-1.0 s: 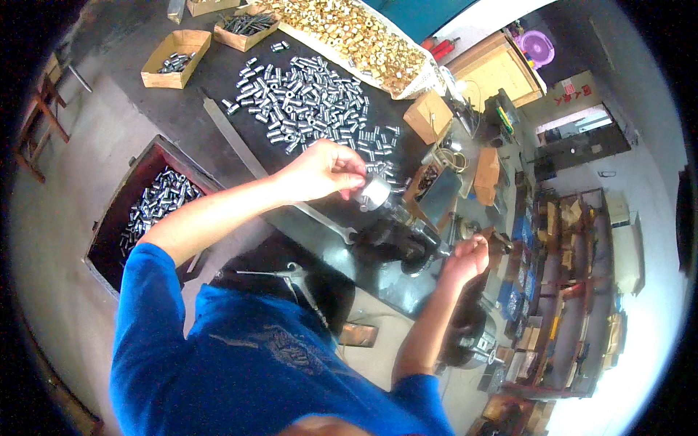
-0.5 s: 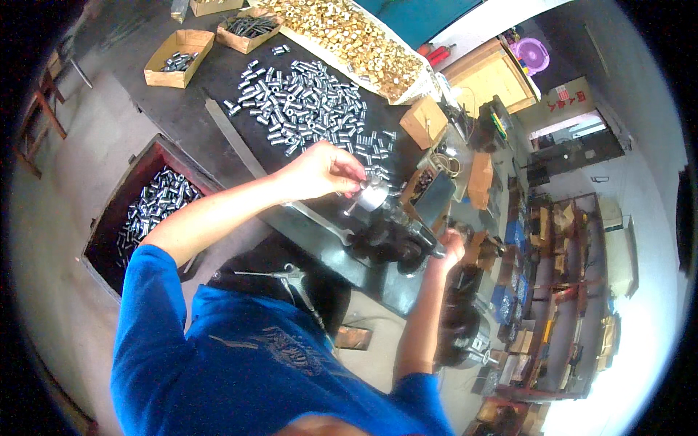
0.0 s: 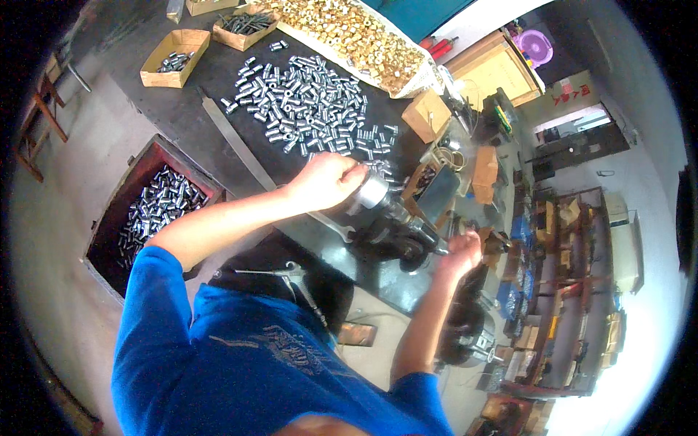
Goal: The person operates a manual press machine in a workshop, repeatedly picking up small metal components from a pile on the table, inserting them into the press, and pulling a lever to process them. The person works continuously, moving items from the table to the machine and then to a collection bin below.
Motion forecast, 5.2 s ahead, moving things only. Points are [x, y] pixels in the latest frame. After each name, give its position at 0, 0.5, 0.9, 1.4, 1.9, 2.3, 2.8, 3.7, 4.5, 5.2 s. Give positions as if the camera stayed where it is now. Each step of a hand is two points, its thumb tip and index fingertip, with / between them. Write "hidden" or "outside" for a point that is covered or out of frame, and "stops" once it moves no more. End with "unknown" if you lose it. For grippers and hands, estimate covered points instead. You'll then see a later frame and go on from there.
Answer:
small silver metal sleeve: [364, 172] [361, 171] [356, 168] [275, 168] hidden hidden hidden hidden hidden hidden
small silver metal sleeve: hidden hidden hidden hidden hidden [315, 150] [357, 178] [365, 180] [360, 177] [354, 177]
machine hand crank: [444, 250] [421, 270] [447, 270] [421, 266] [423, 266] [422, 268] [419, 272] [430, 262] [443, 277] [445, 271]
left hand: [365, 170]/[350, 181] [362, 166]/[342, 189] [358, 166]/[341, 186] [279, 157]/[261, 175] [292, 163]/[284, 160] [310, 166]/[306, 159] [349, 176]/[357, 169] [357, 181]/[364, 176] [351, 182]/[357, 177] [349, 172]/[349, 176]
right hand: [475, 235]/[468, 234] [435, 257]/[430, 254] [484, 268]/[472, 266] [434, 262]/[430, 261] [434, 263]/[430, 263] [433, 267]/[428, 265] [433, 267]/[429, 268] [444, 242]/[438, 241] [474, 278]/[466, 280] [480, 269]/[470, 270]

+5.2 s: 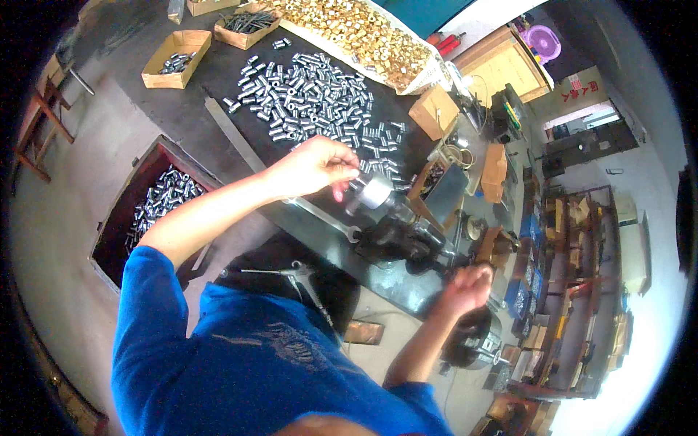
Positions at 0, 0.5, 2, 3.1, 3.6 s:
small silver metal sleeve: [361, 177] [328, 171] hidden hidden hidden
small silver metal sleeve: hidden hidden hidden [324, 163] [364, 179]
machine hand crank: [454, 274] [450, 250] [428, 271] stops
left hand: [356, 172]/[356, 176] [320, 166]/[322, 165] [298, 180]/[301, 174] [330, 177]/[335, 173] [357, 175]/[361, 172]
right hand: [489, 272]/[479, 274] [477, 235]/[470, 231] [441, 267]/[436, 265] [440, 267]/[436, 266] [445, 272]/[439, 272]

